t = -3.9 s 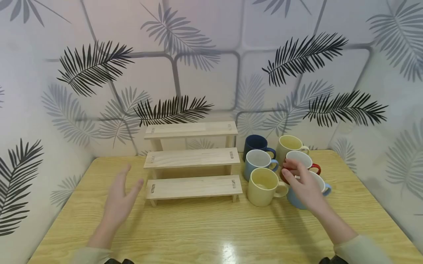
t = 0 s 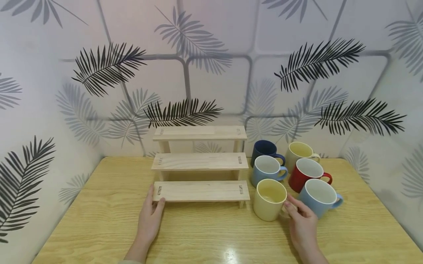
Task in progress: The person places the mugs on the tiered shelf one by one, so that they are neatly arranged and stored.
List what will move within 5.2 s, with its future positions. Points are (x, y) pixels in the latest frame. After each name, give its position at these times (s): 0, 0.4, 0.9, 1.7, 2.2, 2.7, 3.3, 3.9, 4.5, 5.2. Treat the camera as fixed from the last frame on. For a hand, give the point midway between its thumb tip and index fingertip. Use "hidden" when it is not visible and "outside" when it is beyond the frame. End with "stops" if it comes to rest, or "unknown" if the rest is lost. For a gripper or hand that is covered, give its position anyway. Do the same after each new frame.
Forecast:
pale yellow mug: (270, 199) (269, 201) (267, 196) (243, 165) (217, 147) (195, 133) (175, 121) (165, 119) (170, 119) (173, 120)
right hand: (281, 193) (282, 192) (280, 185) (258, 155) (231, 136) (209, 121) (186, 109) (176, 107) (183, 107) (188, 110)

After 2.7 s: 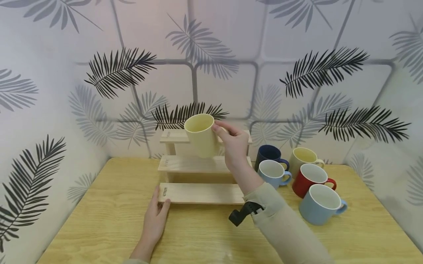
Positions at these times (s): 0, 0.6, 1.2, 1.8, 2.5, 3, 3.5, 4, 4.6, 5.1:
pale yellow mug: (202, 135) (182, 123) (172, 121) (177, 121) (180, 122) stops
right hand: (215, 124) (193, 111) (184, 109) (190, 110) (195, 113) (196, 112) (197, 115) (209, 135) (238, 158) (268, 169)

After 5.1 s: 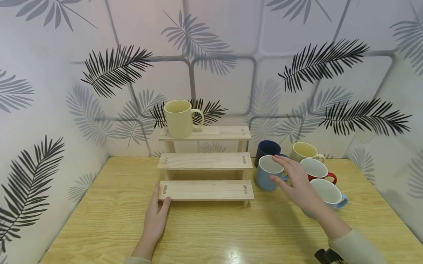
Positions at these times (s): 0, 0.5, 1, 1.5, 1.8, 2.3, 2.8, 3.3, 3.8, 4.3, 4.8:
light blue mug: (324, 196) (324, 196) (324, 196) (324, 196) (324, 196) (324, 196) (322, 199) (321, 199) (314, 197) (305, 196) (294, 181)
right hand: (267, 165) (288, 173) (306, 180) (323, 181) (330, 183) (332, 184) (330, 187) (329, 188) (323, 187) (311, 183) (301, 168)

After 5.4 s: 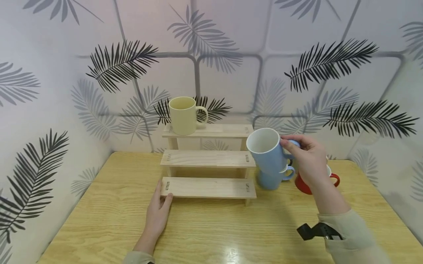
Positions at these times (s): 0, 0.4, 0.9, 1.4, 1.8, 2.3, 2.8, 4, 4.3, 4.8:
light blue mug: (266, 150) (248, 126) (233, 116) (227, 114) (229, 115) (233, 116) stops
right hand: (276, 138) (260, 117) (242, 106) (237, 105) (240, 107) (245, 111) (245, 111) (276, 131) (277, 146) (282, 160)

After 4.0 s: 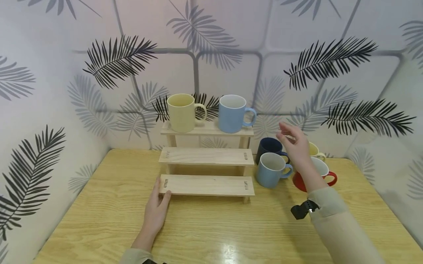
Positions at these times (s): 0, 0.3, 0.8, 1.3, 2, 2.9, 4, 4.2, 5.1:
light blue mug: (270, 170) (270, 170) (270, 170) (270, 170) (270, 170) (269, 173) (267, 173) (267, 175) (261, 165)
right hand: (275, 129) (276, 145) (281, 158) (280, 160) (278, 164) (278, 170) (275, 167) (276, 166) (273, 159)

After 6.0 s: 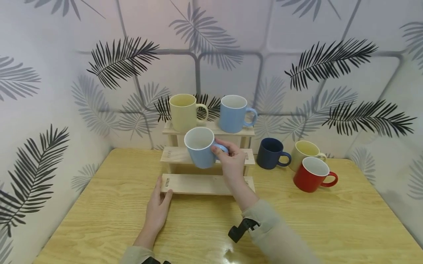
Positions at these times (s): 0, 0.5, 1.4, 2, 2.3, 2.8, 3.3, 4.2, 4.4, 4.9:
light blue mug: (201, 147) (181, 146) stops
right hand: (214, 142) (194, 141) (195, 139) (195, 140) (196, 140) (204, 143) (233, 159) (291, 162) (302, 162) (320, 166)

